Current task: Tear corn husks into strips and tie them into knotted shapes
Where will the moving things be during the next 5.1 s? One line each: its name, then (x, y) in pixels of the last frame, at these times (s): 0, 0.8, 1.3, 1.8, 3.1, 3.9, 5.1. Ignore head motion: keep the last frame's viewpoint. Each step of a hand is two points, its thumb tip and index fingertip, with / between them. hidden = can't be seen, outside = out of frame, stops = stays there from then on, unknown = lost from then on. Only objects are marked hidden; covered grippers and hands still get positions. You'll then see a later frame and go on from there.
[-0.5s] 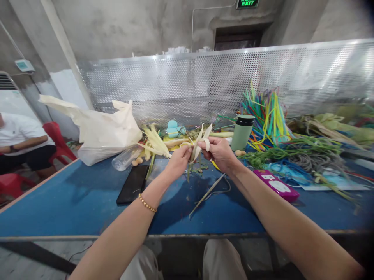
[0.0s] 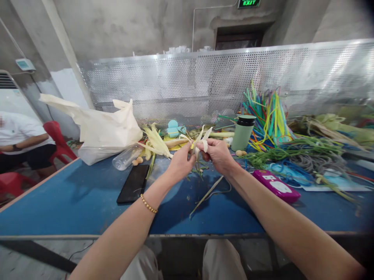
left hand: (194, 156)/(196, 145) (187, 156)/(192, 148) (195, 158)/(196, 155) (206, 157)/(197, 146) (200, 154)/(199, 160) (194, 147)/(193, 153) (201, 149)/(201, 158)
right hand: (195, 143)/(202, 151) (189, 147)/(197, 153) (197, 145)/(204, 148) (202, 143)/(206, 146) (203, 140)/(204, 144) (197, 142)/(197, 145) (198, 143)/(200, 149)

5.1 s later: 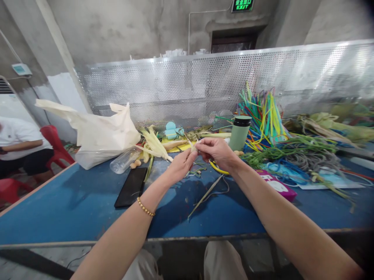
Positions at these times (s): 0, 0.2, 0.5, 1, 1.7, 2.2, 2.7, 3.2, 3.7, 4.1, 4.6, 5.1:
pale corn husk strip bundle: (193, 149) (195, 153) (196, 154) (196, 151) (200, 149) (201, 149) (199, 155) (198, 153) (177, 144) (178, 141) (179, 141) (173, 141)
left hand: (198, 151)/(198, 160) (199, 152)/(199, 163) (204, 156)/(201, 169) (202, 154)/(201, 160) (197, 158)/(201, 161) (199, 158)/(201, 165) (201, 164)/(200, 172) (201, 159)/(200, 165) (184, 148)/(186, 149) (185, 147)/(185, 148) (188, 145)/(188, 149) (179, 145)/(181, 146)
right hand: (195, 145)/(197, 151) (194, 147)/(196, 155) (196, 152)/(198, 160) (200, 141)/(203, 143) (209, 130)/(215, 136) (211, 129)/(216, 134) (207, 130)/(213, 136) (207, 129)/(211, 136) (182, 159)/(185, 159) (189, 155)/(188, 159) (182, 158)/(181, 161) (193, 173)/(193, 178)

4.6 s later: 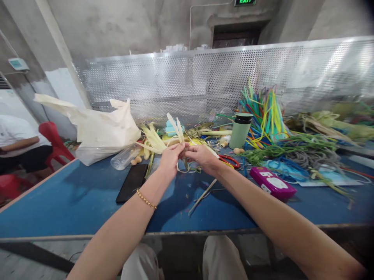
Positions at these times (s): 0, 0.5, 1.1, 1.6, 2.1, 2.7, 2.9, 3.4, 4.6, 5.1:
pale corn husk strip bundle: (181, 138) (174, 138) (174, 136) (181, 138) (184, 140) (160, 130) (158, 131) (174, 135) (198, 141) (201, 142)
thin green tying strand: hidden (190, 170) (198, 158) (195, 157) (196, 154) (196, 158) (196, 158) (196, 158) hidden hidden
left hand: (190, 142)/(189, 146) (181, 141)/(182, 143) (179, 144)/(178, 147) (186, 145)/(185, 149) (189, 147)/(190, 149) (169, 133)/(167, 136) (165, 133)/(163, 134) (178, 142)/(179, 144) (193, 153)/(192, 159) (195, 154)/(193, 159)
right hand: (183, 155)/(182, 158) (194, 170)/(194, 175) (203, 155)/(203, 158) (197, 150)/(201, 151) (198, 144)/(199, 146) (201, 153)/(206, 158) (212, 150)/(218, 156) (210, 150)/(203, 144) (186, 150)/(191, 156) (189, 147)/(193, 152)

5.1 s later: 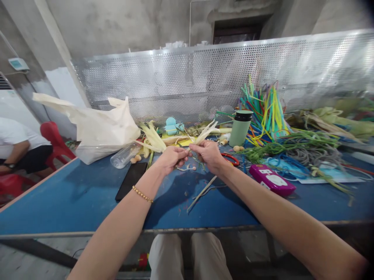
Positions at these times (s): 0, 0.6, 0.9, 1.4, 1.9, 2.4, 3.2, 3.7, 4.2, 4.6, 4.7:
pale corn husk strip bundle: (199, 140) (190, 145) (189, 149) (189, 148) (194, 156) (202, 152) (182, 144) (203, 165) (189, 147) (180, 144) (181, 147)
thin green tying strand: hidden (197, 161) (193, 159) (196, 159) (201, 164) hidden hidden (200, 151) (208, 168) (207, 176) (202, 164)
left hand: (193, 152)/(191, 157) (185, 154)/(186, 157) (190, 156)/(190, 157) (189, 153)/(189, 157) (185, 161)/(190, 166) (194, 151)/(193, 156) (173, 145)/(174, 150) (197, 163)/(196, 168) (181, 141)/(179, 148) (176, 139)/(174, 146) (174, 141)/(171, 149)
right hand: (187, 145)/(192, 150) (199, 161)/(197, 161) (191, 159)/(187, 160) (195, 156)/(193, 157) (200, 153)/(198, 155) (195, 156)/(194, 160) (189, 152)/(191, 158) (192, 141)/(192, 143) (189, 164)/(191, 164) (191, 163)/(192, 165) (200, 147)/(195, 147)

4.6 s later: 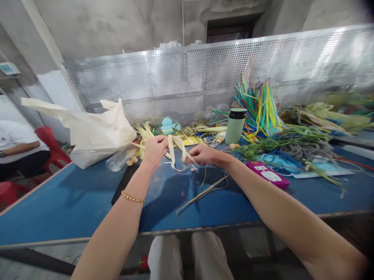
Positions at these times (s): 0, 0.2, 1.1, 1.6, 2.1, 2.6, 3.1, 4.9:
pale corn husk strip bundle: (176, 144) (176, 147) (179, 149) (178, 157) (184, 154) (191, 152) (184, 146) (161, 135)
scissors with red and yellow handles: (216, 159) (216, 159) (216, 159) (216, 159) (216, 159) (216, 159) (216, 159) (206, 140)
thin green tying strand: (204, 174) (199, 163) (203, 172) (199, 165) (195, 159) (185, 165) hidden hidden
right hand: (187, 162)/(189, 164) (196, 146)/(191, 146) (183, 151)/(185, 156) (180, 154)/(180, 158) (189, 144)/(189, 146) (185, 166)/(187, 168) (186, 162)/(185, 164) (198, 136)/(196, 141)

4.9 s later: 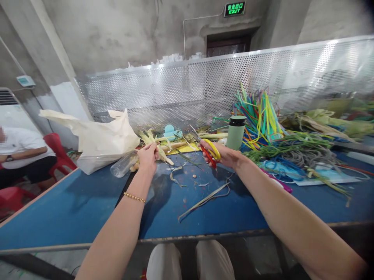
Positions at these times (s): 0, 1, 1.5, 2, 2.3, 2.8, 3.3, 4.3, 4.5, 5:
pale corn husk strip bundle: (164, 142) (176, 141) (174, 141) (174, 142) (169, 141) (172, 144) (183, 154) (186, 158) (187, 159) (198, 162)
scissors with red and yellow handles: (206, 148) (194, 159) (193, 158) (193, 158) (195, 158) (214, 162) (228, 163) stops
left hand: (159, 144)/(157, 146) (168, 143)/(166, 147) (167, 142)/(166, 146) (167, 143)/(166, 148) (163, 142)/(163, 146) (168, 145)/(166, 148) (184, 154)/(184, 157) (181, 154)/(184, 161) (183, 157)/(186, 161) (192, 158)/(194, 162)
right hand: (198, 144)/(197, 149) (188, 146)/(185, 163) (189, 146)/(186, 162) (189, 146)/(186, 161) (188, 149)/(189, 165) (210, 163)/(214, 160) (185, 156)/(186, 161) (189, 156)/(191, 162) (191, 152)/(191, 156) (188, 155)/(192, 159)

